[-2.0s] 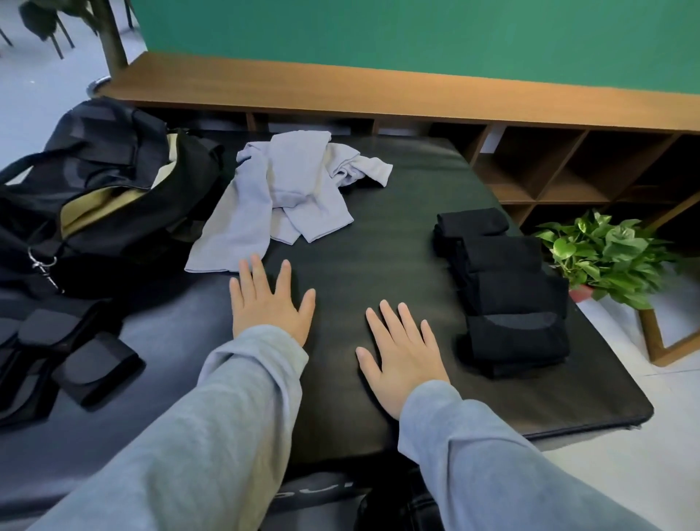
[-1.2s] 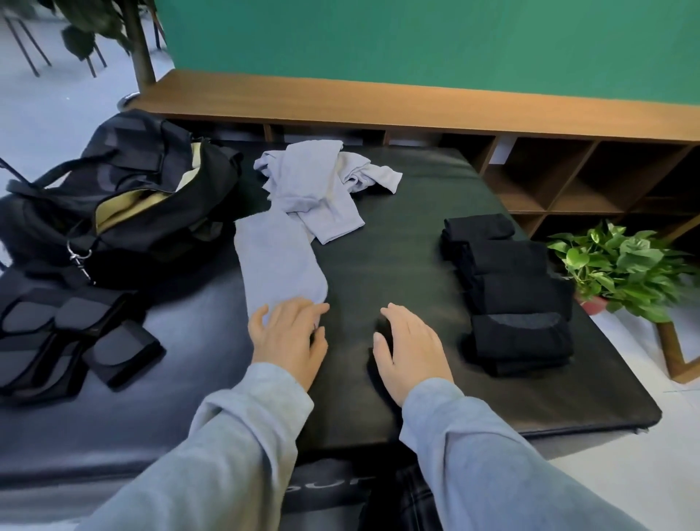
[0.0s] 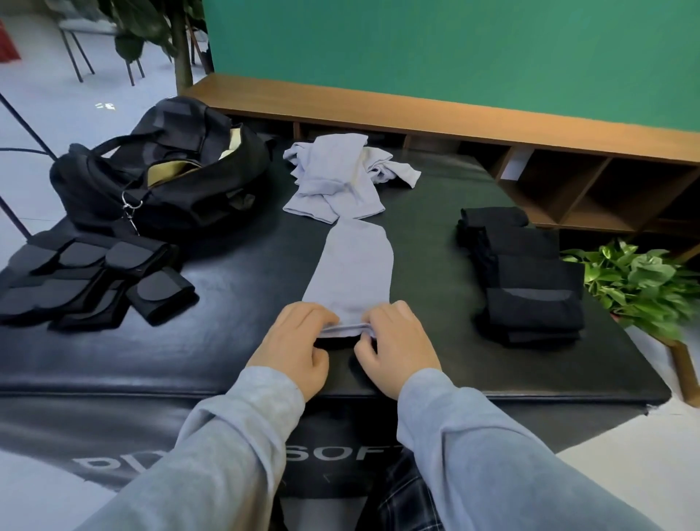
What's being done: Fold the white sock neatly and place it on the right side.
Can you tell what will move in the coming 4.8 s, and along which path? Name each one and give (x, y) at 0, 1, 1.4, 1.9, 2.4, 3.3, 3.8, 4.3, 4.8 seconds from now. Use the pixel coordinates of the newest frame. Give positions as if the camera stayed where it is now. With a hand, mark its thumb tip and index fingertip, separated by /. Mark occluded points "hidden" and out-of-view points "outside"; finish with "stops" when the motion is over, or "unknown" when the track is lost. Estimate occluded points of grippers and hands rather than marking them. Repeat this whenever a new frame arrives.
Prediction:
left hand: (307, 347)/(333, 321) (312, 295)/(299, 292) (325, 291)/(308, 295) (315, 304)/(322, 303) (314, 301)/(326, 300) (323, 296)/(309, 281) (302, 307)/(317, 294) (336, 314)/(328, 292) (313, 311)/(321, 284)
right hand: (365, 332)/(367, 332) (378, 299)/(382, 310) (381, 298)/(384, 305) (385, 303)/(383, 301) (379, 327)/(368, 310) (378, 305)/(383, 293) (388, 318)/(376, 306) (375, 323)/(369, 299) (381, 311)/(373, 290)

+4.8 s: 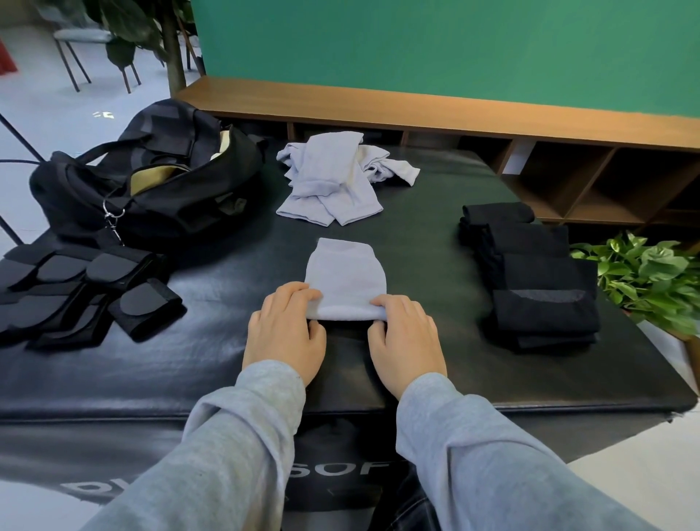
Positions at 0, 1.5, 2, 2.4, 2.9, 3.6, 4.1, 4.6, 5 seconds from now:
white sock: (346, 282) (335, 295) (340, 296) (343, 306) (344, 300) (341, 293) (353, 292) (385, 270) (420, 232)
left hand: (308, 320)/(316, 290) (295, 305)/(300, 292) (308, 325)/(316, 291) (307, 299)/(295, 277) (308, 304)/(310, 298) (305, 299)/(306, 278) (302, 301)/(317, 282) (327, 297)/(319, 257) (329, 296)/(324, 260)
right hand: (381, 318)/(371, 296) (364, 324)/(355, 283) (377, 321)/(367, 297) (379, 306)/(383, 292) (379, 309)/(372, 288) (372, 311)/(354, 283) (393, 317)/(373, 286) (350, 300)/(363, 261) (385, 255)/(405, 227)

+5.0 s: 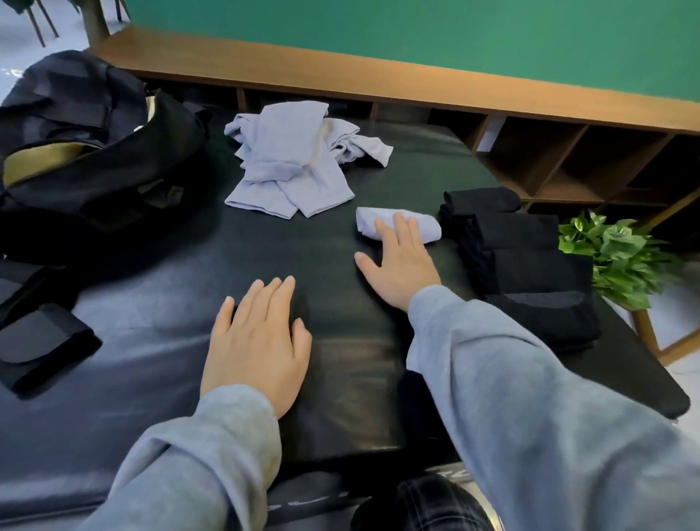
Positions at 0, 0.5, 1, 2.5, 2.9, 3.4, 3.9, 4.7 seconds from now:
white sock: (284, 140) (284, 140) (284, 140) (291, 136) (297, 134) (304, 214) (304, 278) (319, 298)
left hand: (294, 313)/(286, 267) (300, 310)/(294, 266) (321, 275)/(314, 234) (306, 192)/(286, 166) (306, 189)/(297, 167) (295, 294)/(302, 269) (302, 351)/(326, 331) (277, 340)/(278, 308)
right hand: (359, 254)/(380, 219) (345, 269)/(364, 224) (381, 259)/(390, 232) (380, 249)/(391, 231) (380, 250)/(391, 231) (377, 256)/(385, 231) (341, 336)/(330, 311) (380, 339)/(360, 293)

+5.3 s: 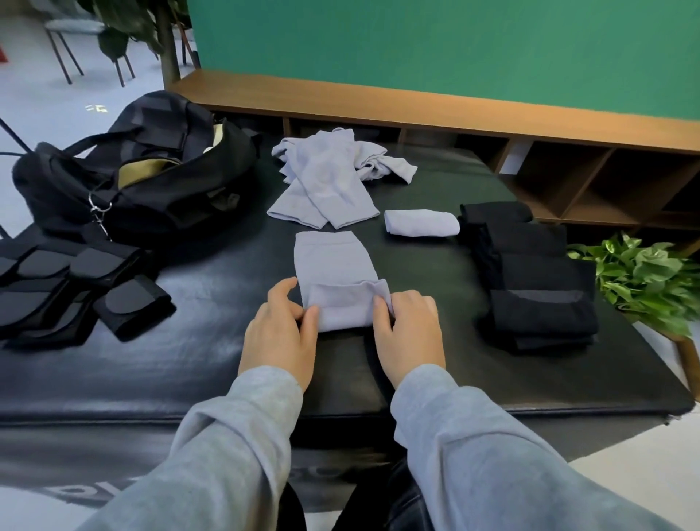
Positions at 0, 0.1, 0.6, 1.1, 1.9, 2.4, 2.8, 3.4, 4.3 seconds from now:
white sock: (338, 280) (338, 278) (337, 282) (337, 278) (342, 272) (350, 277) (361, 292) (362, 292) (346, 290)
left hand: (310, 302)/(293, 274) (315, 301)/(296, 274) (299, 322)/(316, 315) (331, 311)/(319, 303) (347, 326)/(338, 318) (348, 319)/(315, 309) (315, 318)/(328, 302) (323, 309)/(325, 308) (326, 313)/(324, 305)
right hand: (379, 296)/(390, 325) (380, 295)/(389, 322) (382, 297)/(382, 295) (376, 303)/(373, 297) (356, 314)/(356, 316) (357, 306)/(347, 300) (394, 313)/(390, 292) (411, 300)/(441, 284) (367, 299)/(365, 309)

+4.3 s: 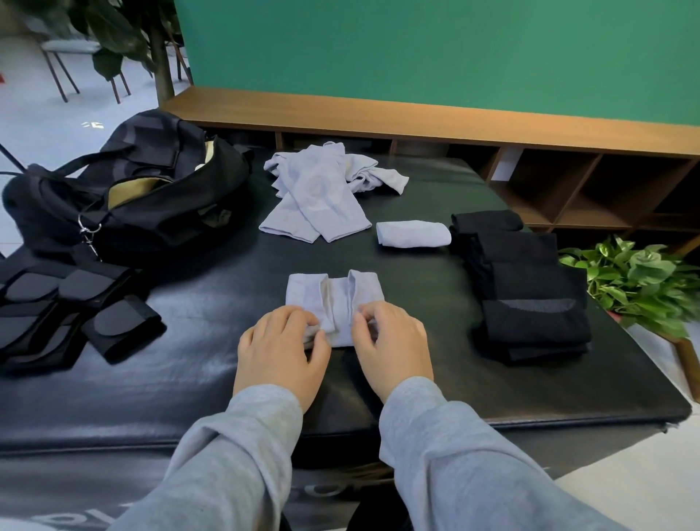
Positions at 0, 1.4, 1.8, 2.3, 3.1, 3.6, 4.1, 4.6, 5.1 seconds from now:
white sock: (338, 305) (315, 287) (308, 290) (311, 292) (329, 297) (339, 291) (339, 294) (338, 294) (414, 261)
left hand: (319, 329)/(316, 321) (316, 328)/(319, 330) (308, 329)/(323, 296) (307, 328)/(308, 303) (305, 328)/(307, 290) (311, 324)/(304, 288) (308, 325)/(304, 295) stops
right hand: (359, 314)/(358, 325) (306, 308)/(310, 276) (316, 330)/(306, 296) (317, 329)/(298, 298) (338, 329)/(324, 313) (346, 320)/(338, 310) (367, 329)/(336, 300) (341, 299)/(337, 292) (403, 283)/(412, 265)

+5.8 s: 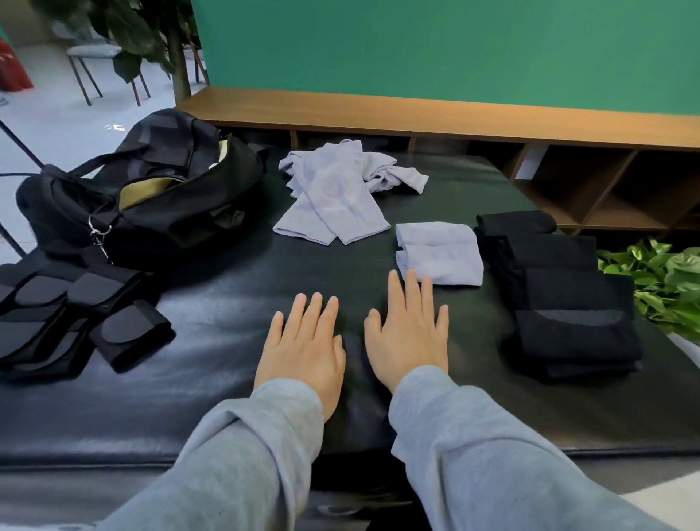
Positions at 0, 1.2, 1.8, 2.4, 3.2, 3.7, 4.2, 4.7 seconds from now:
white sock: (339, 195) (344, 197) (343, 200) (334, 265) (323, 291) (330, 302) stops
left hand: (335, 327)/(329, 285) (361, 254)/(352, 240) (362, 265)/(352, 245) (324, 343)/(337, 315) (306, 339)/(298, 299) (300, 337)/(289, 296) (299, 341)/(297, 298) (298, 349)/(314, 326)
right hand: (378, 307)/(397, 265) (398, 286)/(413, 254) (396, 282)/(412, 252) (380, 328)/(374, 280) (354, 336)/(360, 303) (362, 323)/(379, 341) (363, 323)/(375, 339) (368, 324)/(379, 330)

